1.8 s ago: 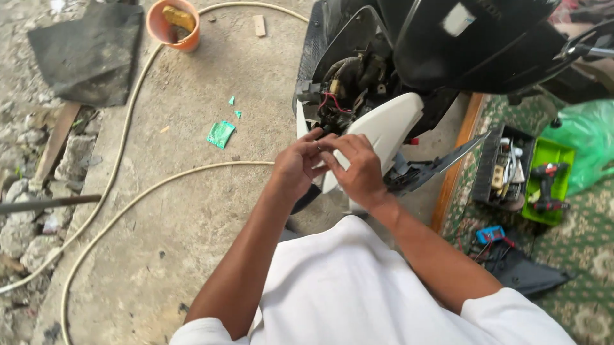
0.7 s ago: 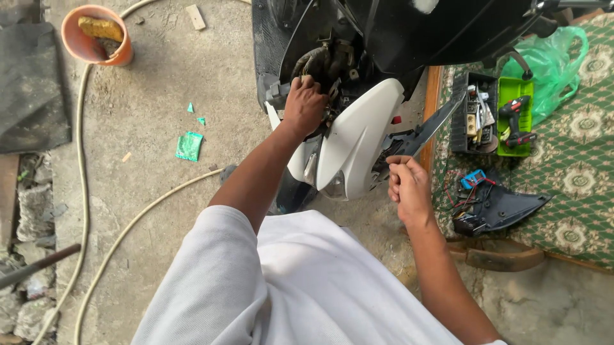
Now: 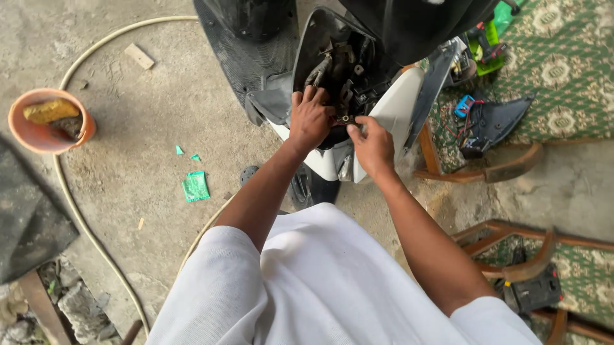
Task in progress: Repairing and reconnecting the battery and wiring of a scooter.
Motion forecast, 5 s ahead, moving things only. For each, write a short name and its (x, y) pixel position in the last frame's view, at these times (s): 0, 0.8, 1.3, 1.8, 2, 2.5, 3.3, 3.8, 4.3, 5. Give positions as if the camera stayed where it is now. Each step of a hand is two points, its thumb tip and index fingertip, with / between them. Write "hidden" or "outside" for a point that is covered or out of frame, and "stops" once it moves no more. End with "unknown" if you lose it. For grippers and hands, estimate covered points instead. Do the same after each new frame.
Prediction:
thin red wire: (338, 122) (340, 125) (342, 126) (332, 135) (334, 136) (332, 137) (335, 137) (334, 136) (336, 135) (341, 132)
left hand: (338, 122)/(335, 117) (334, 128)/(332, 125) (334, 130)/(333, 130) (325, 137)/(326, 135) (326, 138)/(326, 135) (326, 140)/(328, 136) (328, 139)/(326, 137) (327, 137)/(328, 135) (306, 116)/(308, 113) (310, 142)/(318, 110)
right hand: (351, 127)/(357, 121) (341, 124)/(343, 129) (343, 132)/(349, 127) (343, 135)/(337, 145) (348, 134)/(344, 150) (334, 139)/(338, 137) (343, 138)/(336, 150) (357, 144)/(354, 141) (356, 138)/(360, 141) (362, 132)/(366, 136)

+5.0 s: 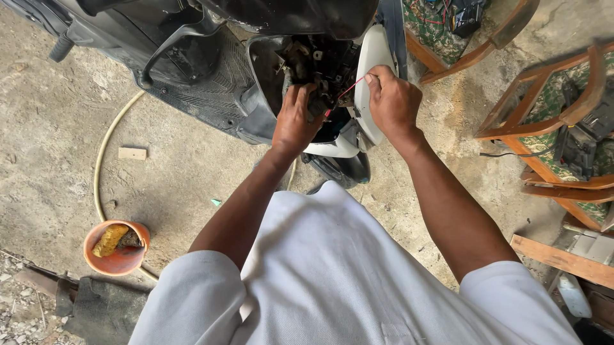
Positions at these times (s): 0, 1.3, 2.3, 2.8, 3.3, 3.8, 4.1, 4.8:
thin red wire: (346, 91) (338, 105) (346, 103) (344, 116) (342, 127) (343, 118) (346, 117) (345, 122)
left hand: (324, 117)/(312, 84) (315, 87)/(323, 52) (329, 96)/(331, 93) (334, 105)/(332, 106) (336, 114)/(336, 115) (345, 130)/(341, 121) (350, 129)/(340, 119) (340, 119)/(339, 121)
right hand: (367, 75)/(372, 76) (352, 89)/(354, 88) (360, 101)/(361, 104) (361, 106)/(362, 111) (351, 114)/(354, 112) (345, 111)/(347, 109) (345, 109)/(342, 109) (350, 113)/(354, 109)

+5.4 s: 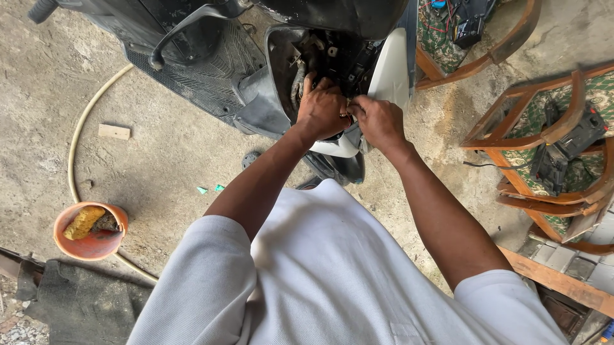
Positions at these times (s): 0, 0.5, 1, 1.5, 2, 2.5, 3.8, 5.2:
thin red wire: (347, 116) (348, 117) (348, 121) (350, 117) (350, 123) (353, 116) (357, 114) (357, 106)
left hand: (346, 124)/(341, 117) (343, 116)/(341, 119) (347, 114)/(341, 116) (346, 112)/(342, 115) (354, 111)/(345, 112) (349, 110)/(345, 109) (355, 109)/(354, 105) (356, 106)/(351, 103)
right hand: (353, 108)/(353, 106) (355, 106)/(355, 103) (355, 108)/(358, 104) (354, 110)/(358, 110) (353, 108)/(360, 112) (355, 115)/(354, 111) (366, 105)/(363, 114) (365, 97)/(361, 102)

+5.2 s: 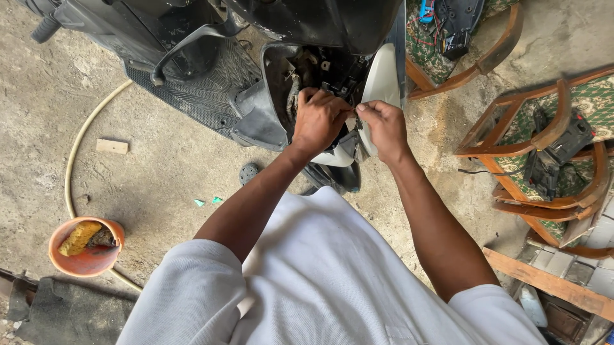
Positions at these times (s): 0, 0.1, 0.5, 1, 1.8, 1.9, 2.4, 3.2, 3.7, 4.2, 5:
right hand: (360, 105)/(356, 110) (360, 108)/(360, 114) (363, 110)/(362, 101) (356, 108)/(360, 106) (367, 105)/(361, 120) (376, 100)/(367, 120) (361, 106)/(363, 103) (363, 97)/(363, 104) (366, 104)/(365, 100) (355, 105)/(359, 97) (351, 105)/(351, 102)

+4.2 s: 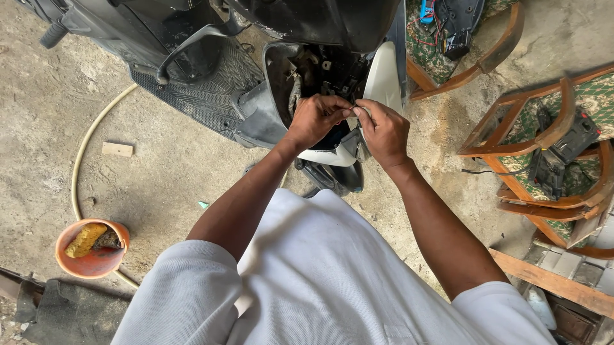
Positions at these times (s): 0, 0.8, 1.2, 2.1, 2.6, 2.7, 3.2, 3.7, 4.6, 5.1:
thin red wire: (351, 108) (347, 107) (347, 106) (352, 110) (356, 111) (357, 110) (357, 113) (362, 111) stops
left hand: (350, 113)/(351, 109) (351, 112)/(344, 105) (349, 110)/(346, 101) (350, 104)/(345, 101) (353, 106)/(348, 101) (353, 105)/(348, 97) (353, 106)/(352, 100) (357, 110)/(357, 104) (362, 112)/(362, 105) (366, 109)/(363, 105)
right hand: (356, 108)/(359, 100) (352, 108)/(352, 105) (353, 105)/(349, 105) (378, 111)/(372, 104) (373, 100)/(367, 102) (374, 99)/(367, 101) (373, 102)/(377, 97) (373, 104)/(368, 99) stops

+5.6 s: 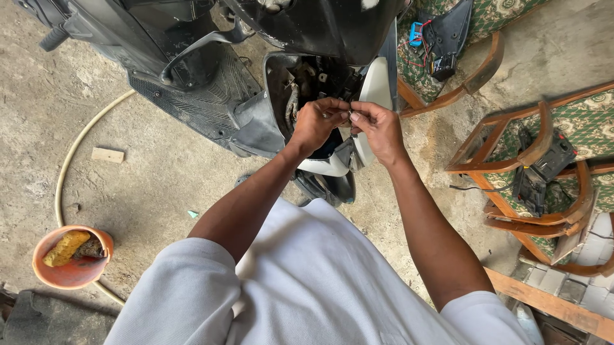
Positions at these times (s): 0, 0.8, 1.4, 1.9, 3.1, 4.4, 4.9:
thin red wire: (349, 113) (347, 115) (348, 112) (346, 112) (348, 114) (349, 119) (334, 133)
left hand: (346, 115)/(346, 107) (347, 113)/(344, 111) (344, 104)/(343, 103) (345, 106)/(334, 101) (348, 106)/(338, 99) (345, 117)/(348, 116) (338, 111)/(348, 109)
right hand: (353, 115)/(353, 104) (351, 115)/(350, 108) (351, 111)/(350, 108) (349, 113)/(350, 108) (351, 114)/(355, 110) (353, 117)/(355, 113) (356, 119)/(358, 116)

